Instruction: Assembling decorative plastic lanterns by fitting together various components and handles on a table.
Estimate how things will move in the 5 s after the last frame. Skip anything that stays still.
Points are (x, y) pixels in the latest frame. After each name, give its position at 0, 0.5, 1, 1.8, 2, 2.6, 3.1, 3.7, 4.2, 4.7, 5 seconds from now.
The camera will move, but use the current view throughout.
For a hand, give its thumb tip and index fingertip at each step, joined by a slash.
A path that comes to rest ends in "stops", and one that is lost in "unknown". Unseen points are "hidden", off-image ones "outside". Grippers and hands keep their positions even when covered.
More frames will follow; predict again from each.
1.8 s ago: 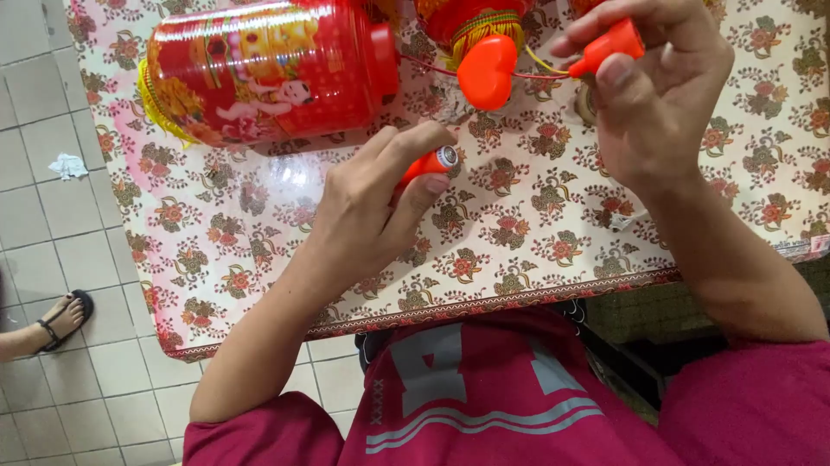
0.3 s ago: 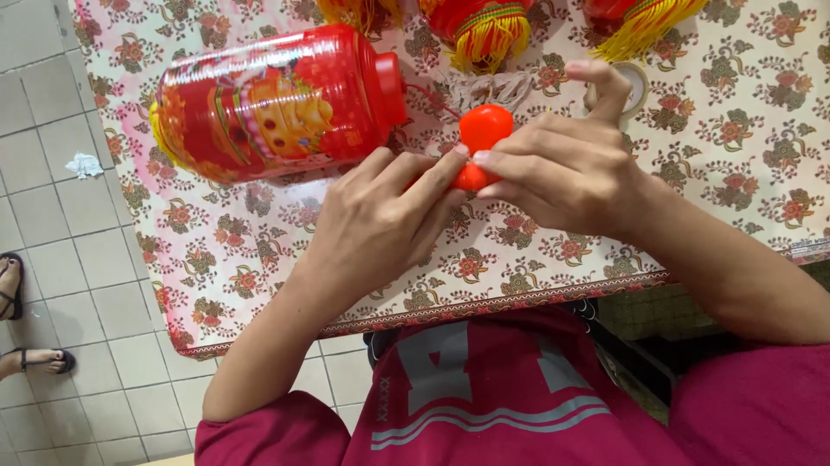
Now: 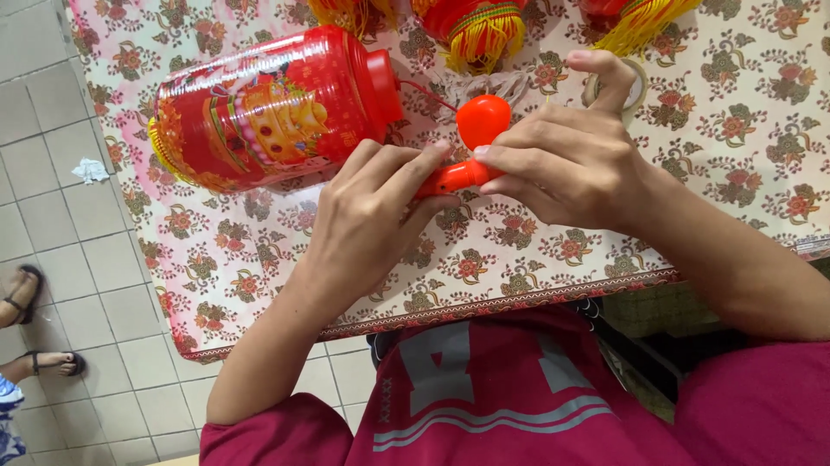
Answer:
orange-red handle tube: (438, 183) (442, 176) (440, 178) (435, 190) (437, 191) (436, 191) (434, 184) (463, 158) (438, 165) (449, 186) (453, 184)
orange-red handle cap with yellow loop: (482, 171) (489, 165) (482, 171) (489, 164) (489, 167) (496, 173) (493, 162) (501, 127) (466, 142) (503, 163) (490, 168)
red plastic heart piece: (482, 120) (487, 118) (486, 120) (482, 104) (478, 111) (483, 121) (481, 98) (488, 88) (460, 101) (491, 137) (485, 144)
left hand: (461, 198)/(444, 146) (461, 189)/(439, 159) (451, 182)/(432, 170) (469, 206)/(433, 177) (464, 196)/(419, 196) (468, 200)/(434, 185) (467, 196)/(448, 183) (447, 180)/(466, 164) (420, 172)/(444, 190) (472, 190)/(461, 152) (466, 183)/(449, 166)
right hand: (472, 181)/(477, 159) (484, 178)/(488, 153) (470, 183)/(480, 166) (476, 171)/(486, 149) (473, 187)/(489, 151) (486, 186)/(499, 157) (489, 172)/(496, 150) (567, 94)/(542, 54) (517, 115)/(523, 61) (534, 171)/(536, 108) (490, 183)/(487, 149)

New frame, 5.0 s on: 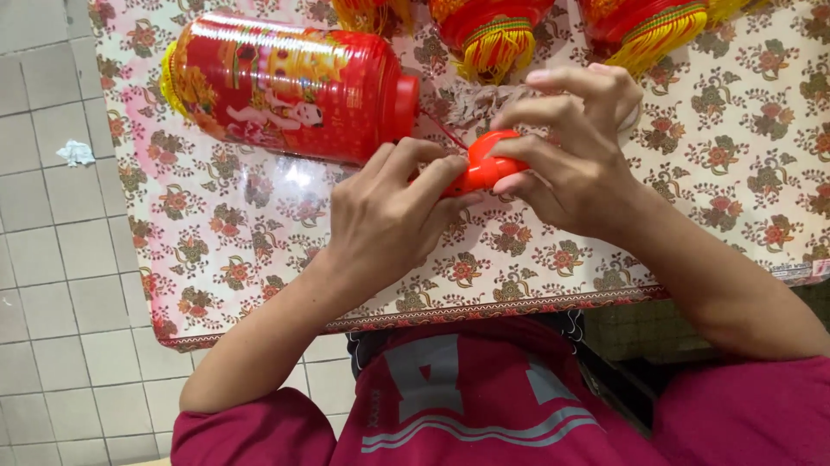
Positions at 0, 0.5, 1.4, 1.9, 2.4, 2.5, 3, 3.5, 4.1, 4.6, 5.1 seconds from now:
orange-red handle tube: (459, 183) (443, 184) (448, 185) (456, 182) (457, 179) (457, 179) (460, 196) (460, 185) (435, 188) (451, 196) (471, 189)
orange-red handle cap with yellow loop: (495, 171) (487, 179) (488, 182) (488, 182) (489, 180) (488, 180) (482, 190) (484, 184) (500, 142) (467, 248) (467, 248)
red plastic heart piece: (493, 148) (484, 143) (488, 144) (490, 142) (488, 145) (487, 145) (486, 146) (487, 145) (489, 152) (476, 176) (476, 176)
blue and white battery: hidden hidden hidden hidden hidden hidden hidden hidden (463, 156) (486, 195) (629, 106)
left hand: (472, 183)/(458, 164) (471, 198)/(450, 146) (467, 196)/(454, 163) (471, 192)/(452, 168) (464, 176)/(454, 155) (469, 175)/(453, 155) (456, 184)/(452, 196) (473, 196)/(463, 171) (445, 166)/(458, 162) (477, 202)/(475, 185) (467, 185)/(473, 176)
right hand: (495, 185)/(493, 154) (467, 185)/(485, 162) (485, 199)/(495, 163) (484, 189)/(489, 164) (486, 193)/(490, 161) (488, 195)/(489, 161) (489, 199)/(476, 169) (481, 205)/(488, 167) (505, 143)/(506, 127) (482, 201)/(493, 195) (637, 107)/(657, 95)

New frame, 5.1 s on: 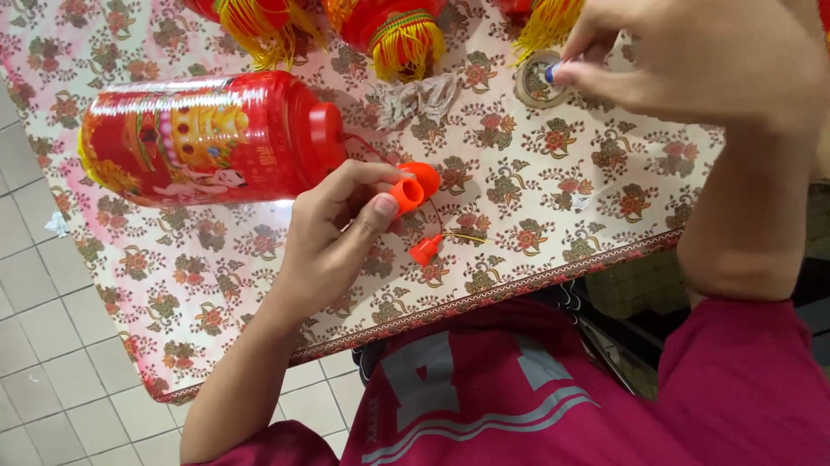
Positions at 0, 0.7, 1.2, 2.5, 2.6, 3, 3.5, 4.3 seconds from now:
orange-red handle tube: (399, 199) (331, 173) (331, 158) (341, 204) (344, 211) (365, 210) (368, 198) (378, 213)
orange-red handle cap with yellow loop: (425, 250) (425, 250) (425, 250) (425, 250) (425, 250) (425, 250) (426, 193) (403, 203)
red plastic heart piece: (421, 177) (421, 177) (421, 177) (421, 177) (421, 177) (421, 177) (413, 152) (404, 145)
blue and white battery: hidden hidden hidden (537, 84) (540, 77) (562, 79) stops
left hand: (391, 198)/(402, 184) (395, 153)/(416, 162) (397, 130)/(416, 146) (341, 224)/(359, 186) (338, 227)/(358, 192) (364, 225)/(373, 187) (391, 216)/(363, 181) (393, 222)/(388, 193)
right hand: (559, 75)/(578, 57) (421, 224)/(399, 208) (427, 180)/(390, 177) (545, 124)/(571, 99) (544, 112)/(553, 92) (443, 244)/(415, 231) (428, 200)/(429, 181) (414, 215)/(397, 207)

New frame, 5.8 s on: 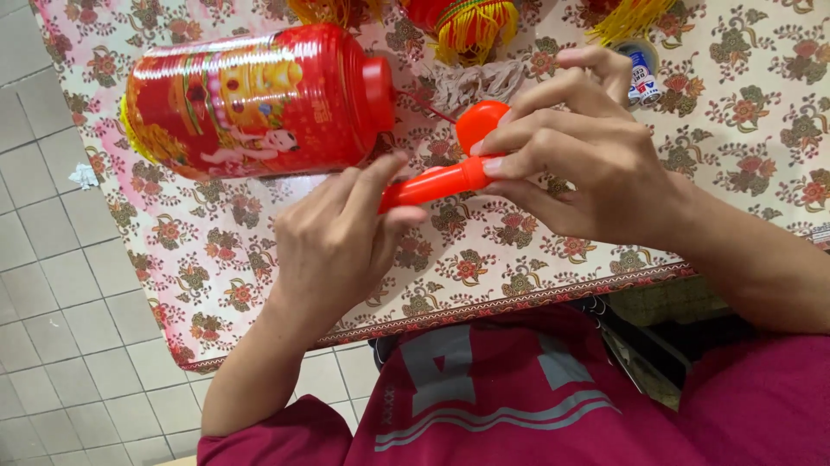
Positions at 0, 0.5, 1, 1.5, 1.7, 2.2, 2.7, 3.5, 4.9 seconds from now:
red cylindrical plastic lantern: (255, 102) (255, 102) (255, 102) (255, 102) (255, 102) (266, 112) (261, 145) (424, 183) (363, 148)
orange-red handle tube: (421, 188) (419, 191) (426, 196) (431, 219) (421, 207) (434, 233) (418, 173) hidden hidden
orange-red handle cap with yellow loop: (481, 172) (481, 174) (477, 181) (483, 209) (486, 197) (487, 199) (433, 108) hidden hidden
red plastic heart piece: (482, 126) (482, 125) (478, 129) (475, 167) (484, 154) (470, 135) (384, 33) (397, 14) hidden
crumpled white rag: (477, 84) (477, 84) (477, 84) (477, 84) (477, 84) (477, 84) (477, 84) (504, 189) hidden
left hand: (425, 215)/(402, 160) (424, 194)/(397, 177) (432, 194)/(419, 179) (438, 225)/(411, 252) (456, 227)/(414, 176) (324, 158)/(249, 71) (202, 190)/(222, 75) (350, 171)/(394, 122) (299, 169)/(359, 103)
right hand: (478, 182)/(501, 177) (477, 182)/(502, 174) (479, 186)/(493, 176) (493, 221)/(508, 197) (494, 216)/(512, 187) (495, 220)/(496, 202) (499, 92)/(481, 83) (466, 201)/(507, 167) (383, 297)/(356, 312)

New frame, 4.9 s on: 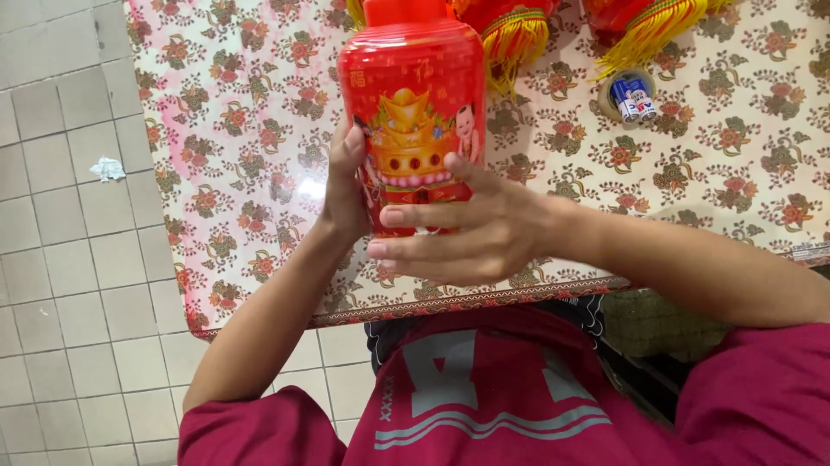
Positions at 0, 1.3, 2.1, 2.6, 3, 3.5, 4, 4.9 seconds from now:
red cylindrical plastic lantern: (415, 119) (421, 127) (474, 164) (428, 125) (463, 160) (460, 130) (465, 165) (457, 132)
crumpled white rag: hidden hidden (523, 148) (526, 156) (527, 162) (451, 208) (519, 168) (448, 241)
left hand: (360, 132)/(409, 91) (353, 132)/(405, 120) (454, 205)/(448, 81) (366, 122)/(421, 118) (407, 175)/(447, 108) (399, 130)/(429, 110) (393, 148)/(455, 142) (419, 145)/(413, 73)
right hand: (408, 264)/(384, 273) (391, 269)/(374, 274) (550, 148)/(499, 91) (405, 272)/(401, 280) (541, 155)/(516, 85) (473, 154)/(451, 119) (506, 195)/(480, 129) (445, 222)/(414, 208)

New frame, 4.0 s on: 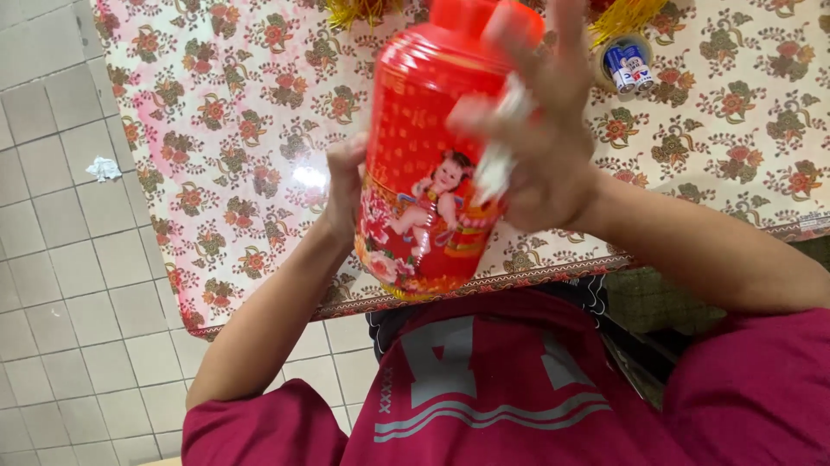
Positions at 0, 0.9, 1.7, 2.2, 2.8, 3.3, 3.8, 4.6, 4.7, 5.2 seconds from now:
red cylindrical plastic lantern: (441, 153) (437, 123) (448, 158) (415, 134) (420, 143) (405, 135) (417, 169) (419, 180) (422, 179) (411, 144)
red plastic heart piece: (524, 25) (509, 31) (500, 14) (475, 14) (450, 8) (453, 20) (465, 30) (463, 33) (468, 21) (474, 22)
crumpled white rag: (499, 153) (430, 232) (519, 127) (496, 134) (470, 142) (467, 160) (465, 178) (474, 152) (472, 142) hidden
left hand: (368, 138)/(435, 128) (393, 134)/(386, 55) (384, 141)/(425, 85) (357, 121)/(403, 106) (369, 158)/(435, 105) (326, 114)/(375, 94) (314, 174)/(434, 89) (314, 133)/(434, 111) (301, 135)/(452, 120) (337, 104)/(397, 97)
right hand: (487, 183)/(454, 114) (428, 213)/(393, 200) (536, 136)/(536, 112) (402, 270)/(381, 283) (457, 151)/(470, 56) (398, 271)/(360, 283) (474, 211)/(431, 147) (482, 228)/(462, 100) (493, 222)/(463, 93) (388, 293)/(377, 308)

